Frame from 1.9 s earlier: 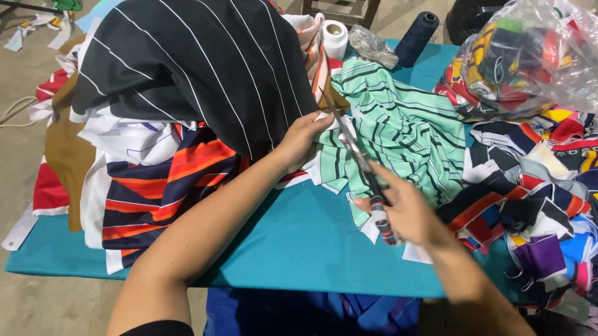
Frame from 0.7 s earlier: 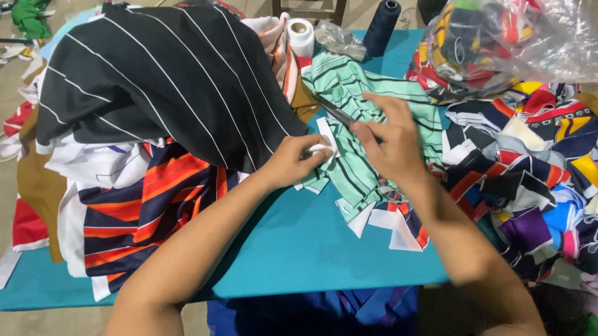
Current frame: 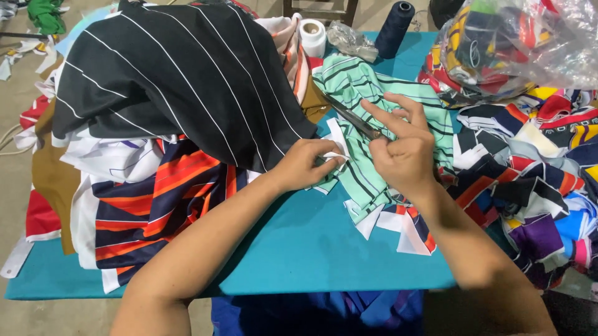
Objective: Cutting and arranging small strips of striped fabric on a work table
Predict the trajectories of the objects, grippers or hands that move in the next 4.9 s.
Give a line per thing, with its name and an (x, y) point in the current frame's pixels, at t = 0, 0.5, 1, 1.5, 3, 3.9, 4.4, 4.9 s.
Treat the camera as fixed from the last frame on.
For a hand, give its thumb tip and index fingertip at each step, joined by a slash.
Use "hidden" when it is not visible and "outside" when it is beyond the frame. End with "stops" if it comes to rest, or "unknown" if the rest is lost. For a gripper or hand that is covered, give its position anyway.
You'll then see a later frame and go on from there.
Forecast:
left hand: (343, 157)/(345, 158) (339, 138)/(330, 116) (356, 169)/(347, 165) (356, 152)/(356, 145) (340, 144)/(341, 143) (358, 171)/(361, 161) (351, 155)/(352, 155) (335, 123)/(345, 154)
right hand: (380, 135)/(379, 160) (325, 158)/(312, 130) (331, 170)/(320, 149) (330, 170)/(323, 144) (357, 134)/(349, 116) (307, 191)/(313, 173) (307, 185)/(316, 181) (307, 196)/(312, 175)

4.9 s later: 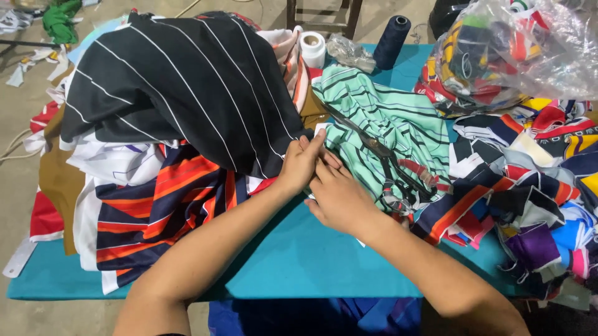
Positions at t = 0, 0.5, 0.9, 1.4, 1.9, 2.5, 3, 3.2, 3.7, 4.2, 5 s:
mint striped fabric strip with white edges: (328, 179) (328, 179) (328, 179) (328, 179) (328, 179) (327, 176) (328, 173) (328, 214) (316, 205) (315, 210) (312, 198)
left hand: (332, 130)/(343, 161) (320, 130)/(335, 152) (338, 155)/(334, 162) (319, 158)/(320, 182) (329, 146)/(331, 167) (313, 163)/(321, 168) (309, 176)/(312, 167) (327, 210)/(309, 212) (320, 169)/(316, 157) (301, 174)/(302, 162) (321, 157)/(318, 121)
right hand: (304, 201)/(310, 181) (306, 179)/(310, 180) (352, 159)/(344, 174) (360, 166)/(346, 162) (358, 153)/(344, 135) (350, 155)/(340, 144) (340, 162)/(334, 149) (340, 161)/(333, 149) (331, 166)/(325, 149) (321, 182)/(312, 175) (307, 189)/(305, 183)

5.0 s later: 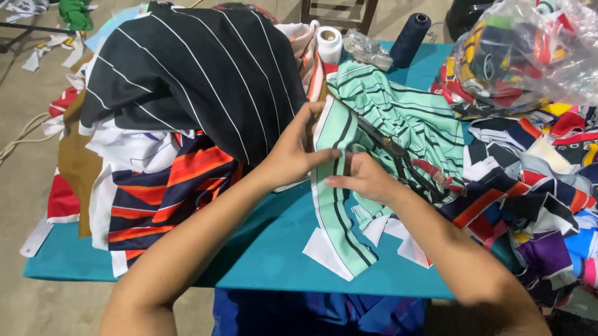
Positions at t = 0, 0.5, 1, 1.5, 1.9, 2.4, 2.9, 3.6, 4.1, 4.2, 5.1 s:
mint striped fabric strip with white edges: (330, 191) (355, 190) (353, 191) (353, 191) (353, 190) (343, 188) (336, 193) (347, 176) (343, 160) (345, 158) (331, 163)
left hand: (341, 151)/(340, 114) (340, 154)/(335, 150) (390, 42)/(405, 25) (287, 144)/(302, 119) (298, 135)/(315, 120) (312, 140)/(327, 121) (328, 150)/(341, 139) (343, 149)/(344, 130) (332, 141)/(347, 138) (333, 140)/(349, 137) (283, 141)/(291, 114)
right hand: (324, 182)/(322, 176) (353, 148)/(351, 139) (359, 150)/(359, 141) (365, 142)/(359, 132) (358, 144)/(350, 135) (346, 162)/(345, 152) (342, 177)/(338, 175) (346, 165)/(340, 138) (337, 164)/(336, 154) (335, 164)/(333, 162) (354, 167)/(342, 163)

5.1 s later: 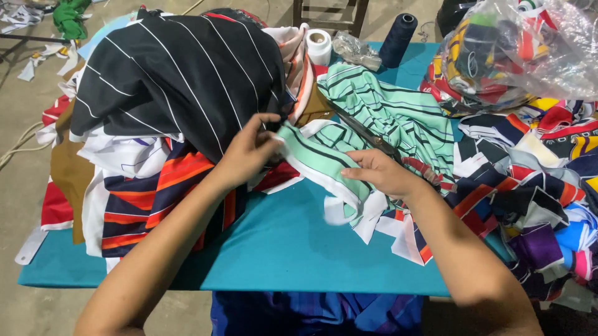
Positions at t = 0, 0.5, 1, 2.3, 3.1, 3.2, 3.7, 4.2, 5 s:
mint striped fabric strip with white edges: (323, 165) (334, 176) (345, 193) (332, 185) (332, 181) (332, 181) (327, 175) (327, 168) (320, 173)
left hand: (275, 145)/(282, 119) (216, 198)/(220, 193) (338, 190)/(339, 162) (321, 185)/(317, 173) (327, 178)/(329, 166) (326, 178)/(327, 168) (321, 171)/(320, 164) (316, 161)/(310, 156) (321, 163)/(312, 163)
right hand: (346, 169)/(335, 165) (351, 167)/(340, 161) (349, 179)/(337, 171) (339, 178)/(332, 178) (337, 177)/(332, 176) (337, 176)/(332, 174) (338, 168)/(336, 163) (345, 153)/(344, 150) (327, 168)/(325, 165)

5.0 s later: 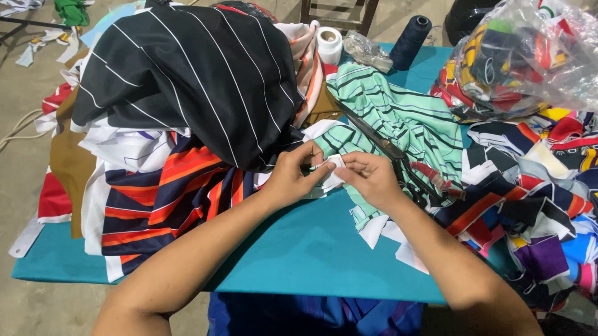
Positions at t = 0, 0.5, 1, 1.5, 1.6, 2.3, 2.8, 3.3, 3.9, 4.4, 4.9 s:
mint striped fabric strip with white edges: (329, 175) (343, 162) (354, 154) (358, 143) (359, 143) (361, 156) (366, 156) (371, 160) (373, 158) (381, 163) (369, 168)
left hand: (330, 165)/(321, 165) (328, 166)/(323, 170) (322, 170)/(317, 166) (302, 150)/(305, 140) (302, 149)/(302, 143) (319, 168)/(316, 167) (320, 172)/(320, 169) (319, 180)/(330, 163) (320, 188)/(325, 189) (329, 212)/(334, 214) (327, 228)/(331, 225)
right hand: (336, 170)/(333, 167) (381, 139)/(377, 138) (410, 126)/(406, 120) (428, 119)/(421, 110) (428, 119)/(430, 101) (417, 128)/(413, 121) (423, 124)/(422, 122) (426, 123)/(428, 123) (428, 128)/(428, 124) (430, 125)/(430, 120) (411, 126)/(410, 122)

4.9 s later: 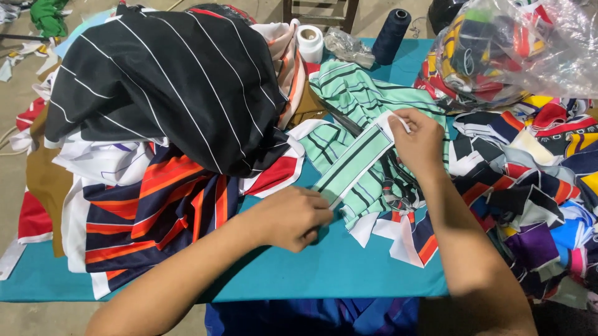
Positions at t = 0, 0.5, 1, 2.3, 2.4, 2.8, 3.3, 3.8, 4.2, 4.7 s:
mint striped fabric strip with white edges: (354, 164) (349, 168) (322, 195) (326, 185) (326, 185) (326, 184) (327, 185) (326, 185) (327, 195) (320, 202)
left hand: (314, 228)/(318, 225) (329, 212)/(333, 208) (310, 166)/(312, 164) (307, 186)/(305, 186) (308, 186)/(306, 185) (306, 186)/(306, 184) (306, 188)/(307, 185) (306, 187)/(307, 186) (310, 213)/(308, 206) (319, 189)/(321, 170)
right hand: (395, 119)/(393, 115) (376, 125)/(372, 125) (312, 198)/(308, 196) (313, 216)/(323, 218) (313, 214)/(324, 218) (305, 217)/(315, 222) (312, 215)/(317, 223) (309, 222)/(317, 227) (344, 164)/(347, 163) (334, 175)/(332, 178)

